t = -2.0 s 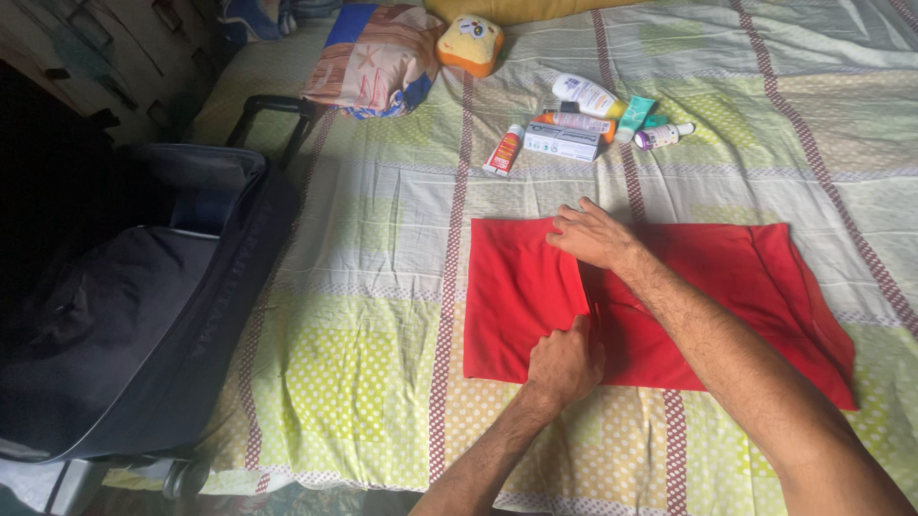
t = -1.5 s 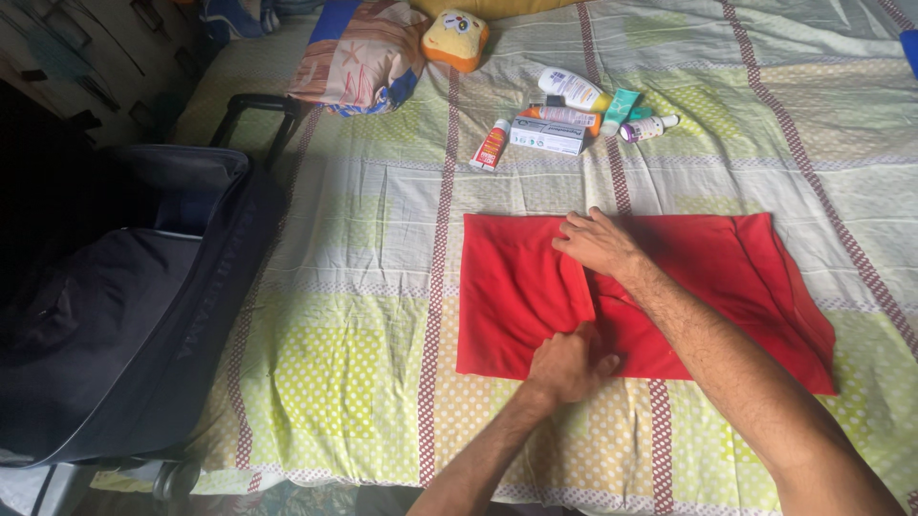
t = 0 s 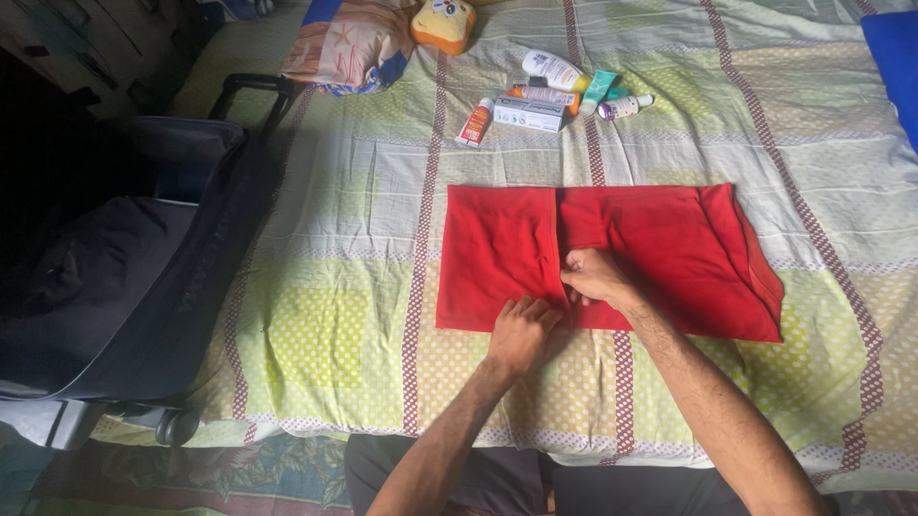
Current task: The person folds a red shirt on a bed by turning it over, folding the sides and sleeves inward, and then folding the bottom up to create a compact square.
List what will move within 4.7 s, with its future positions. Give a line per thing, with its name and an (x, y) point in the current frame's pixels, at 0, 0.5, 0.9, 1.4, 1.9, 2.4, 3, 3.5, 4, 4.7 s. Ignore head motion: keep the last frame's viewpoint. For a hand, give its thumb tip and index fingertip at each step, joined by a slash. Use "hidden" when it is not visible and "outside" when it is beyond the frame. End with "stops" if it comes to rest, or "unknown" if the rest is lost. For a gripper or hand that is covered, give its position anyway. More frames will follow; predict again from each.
left hand: (561, 327)/(557, 313) (557, 329)/(560, 317) (553, 312)/(546, 304) (547, 309)/(538, 304) (553, 306)/(546, 287) (544, 308)/(535, 304) (560, 323)/(562, 314) (554, 339)/(554, 320) (440, 335)/(441, 322) (445, 336)/(430, 317)
right hand: (564, 274)/(566, 279) (554, 262)/(556, 242) (567, 255)/(561, 242) (565, 261)/(559, 242) (565, 263)/(554, 242) (564, 276)/(557, 239) (557, 257)/(553, 234) (565, 256)/(565, 238) (568, 332)/(563, 325) (523, 337)/(523, 323)

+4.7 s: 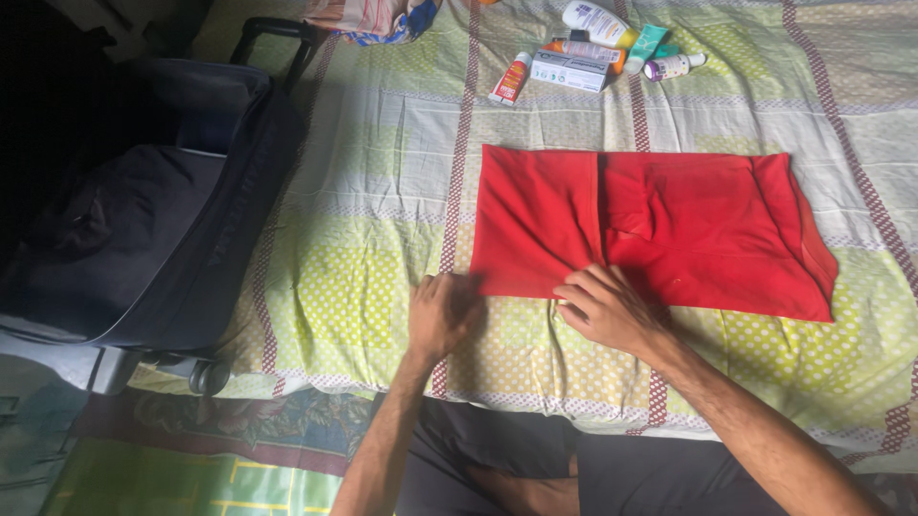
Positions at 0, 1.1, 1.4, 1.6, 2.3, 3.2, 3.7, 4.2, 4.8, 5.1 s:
left hand: (478, 303)/(464, 284) (486, 292)/(470, 290) (489, 282)/(469, 276) (484, 286)/(468, 277) (480, 294)/(470, 297) (465, 312)/(461, 305) (478, 301)/(461, 292) (480, 292)/(469, 279) (476, 296)/(467, 281) (472, 297)/(464, 287)
right hand: (562, 307)/(562, 293) (539, 296)/(535, 287) (538, 300)/(535, 289) (540, 300)/(536, 289) (540, 299)/(536, 290) (549, 301)/(546, 300) (577, 300)/(564, 288) (570, 288)/(565, 280) (582, 299)/(584, 280) (600, 300)/(591, 288)

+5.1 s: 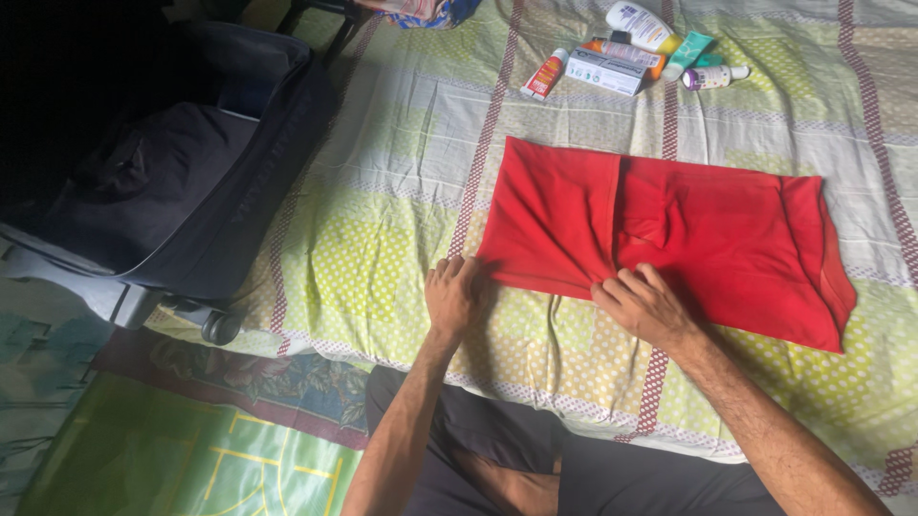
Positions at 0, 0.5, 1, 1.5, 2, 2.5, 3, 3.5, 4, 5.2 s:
red shirt: (663, 236) (663, 235) (670, 232) (682, 232) (660, 239) (669, 238) (696, 239) (687, 236) (682, 235) (674, 237)
left hand: (483, 281)/(476, 270) (464, 292)/(461, 263) (599, 310)/(585, 274) (612, 292)/(611, 266) (602, 273)/(608, 252) (633, 281)/(649, 259) (637, 275)/(639, 253) (569, 266)/(552, 213) (509, 307)/(489, 239) (491, 291)/(500, 276)
right hand: (610, 298)/(602, 285) (631, 304)/(621, 292) (625, 271)/(625, 263) (610, 178)/(629, 174) (595, 170)/(618, 168) (620, 153)/(638, 152) (630, 166)/(644, 142) (596, 240)/(619, 201) (611, 306)/(613, 277) (645, 313)/(638, 302)

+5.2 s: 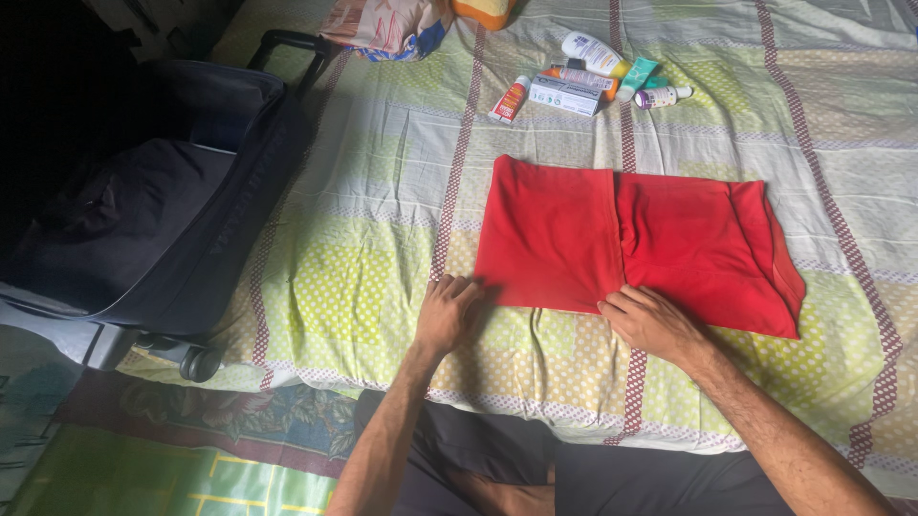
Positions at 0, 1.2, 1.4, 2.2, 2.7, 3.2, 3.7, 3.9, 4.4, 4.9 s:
red shirt: (637, 247) (646, 245) (654, 239) (626, 241) (637, 229) (650, 236) (671, 228) (666, 229) (634, 230) (632, 243)
left hand: (471, 310)/(478, 294) (503, 158)/(495, 162) (508, 156)/(504, 161) (514, 152)/(505, 158) (506, 154)/(498, 147) (576, 213)/(584, 172) (573, 215)/(580, 175) (561, 196)/(560, 168) (472, 181)/(465, 167) (491, 193)/(499, 181)
right hand: (618, 320)/(610, 311) (563, 172)/(572, 162) (574, 167)/(584, 167) (596, 163)/(601, 170) (639, 138)/(641, 132) (618, 179)/(620, 174) (585, 191)/(595, 165) (583, 192)/(595, 166) (552, 205)/(553, 201) (470, 256)/(481, 240)

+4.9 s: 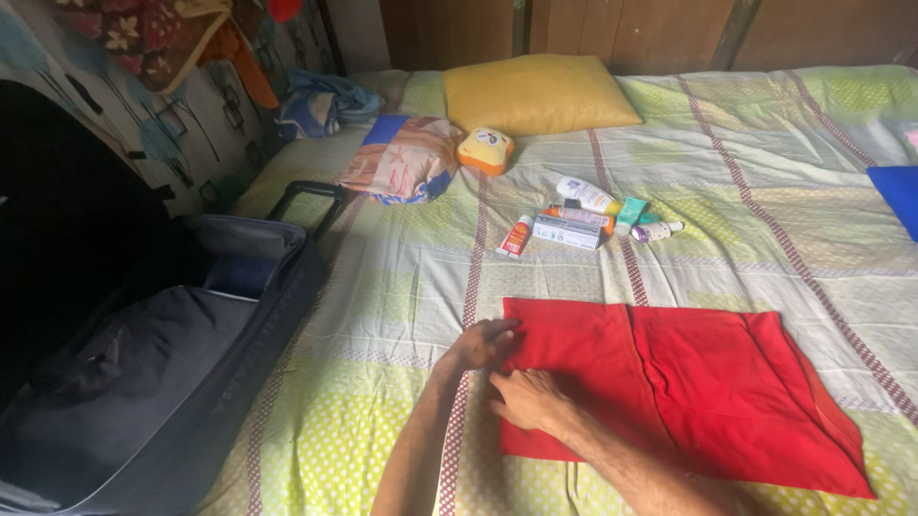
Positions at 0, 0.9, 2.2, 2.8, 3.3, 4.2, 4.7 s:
red shirt: (667, 390) (733, 381) (745, 407) (738, 398) (692, 227) (592, 385) (586, 384)
left hand: (510, 333)/(517, 320) (614, 314)/(637, 295) (788, 350)/(820, 345) (742, 291)/(755, 292) (613, 190)/(609, 182) (492, 469)/(508, 436) (563, 406)/(547, 360)
right hand: (494, 405)/(503, 386) (652, 382)/(634, 378) (833, 435)/(866, 420) (815, 425)/(820, 412) (778, 247)/(795, 236) (682, 476)/(663, 448) (629, 385)/(626, 359)

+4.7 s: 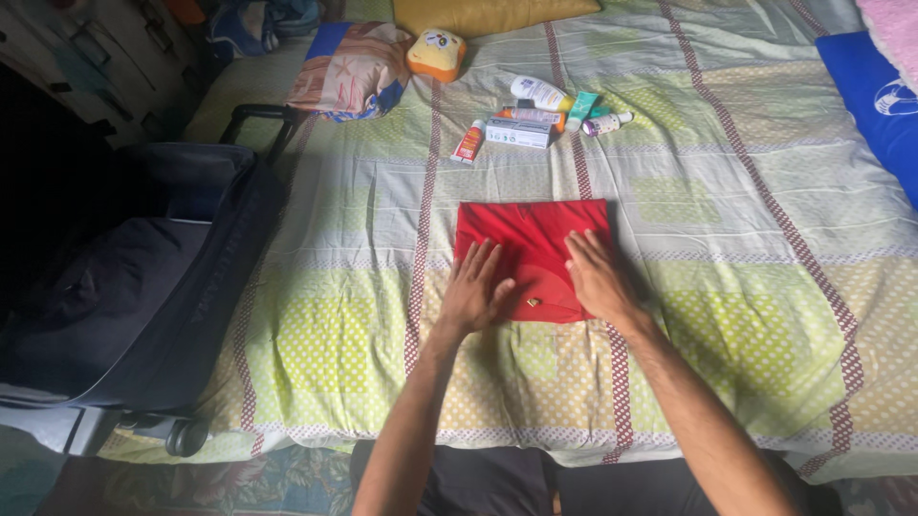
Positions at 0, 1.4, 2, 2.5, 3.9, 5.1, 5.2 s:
left hand: (511, 280)/(496, 243) (638, 283)/(610, 209) (640, 302)/(608, 231) (648, 340)/(615, 262) (463, 217)/(457, 231) (460, 283)/(450, 298) (456, 282)/(449, 299)
right hand: (574, 260)/(572, 237) (609, 199)/(616, 211) (605, 211)/(614, 222) (615, 221)/(620, 221) (463, 211)/(463, 211) (468, 207)/(472, 211) (473, 213)/(476, 211)

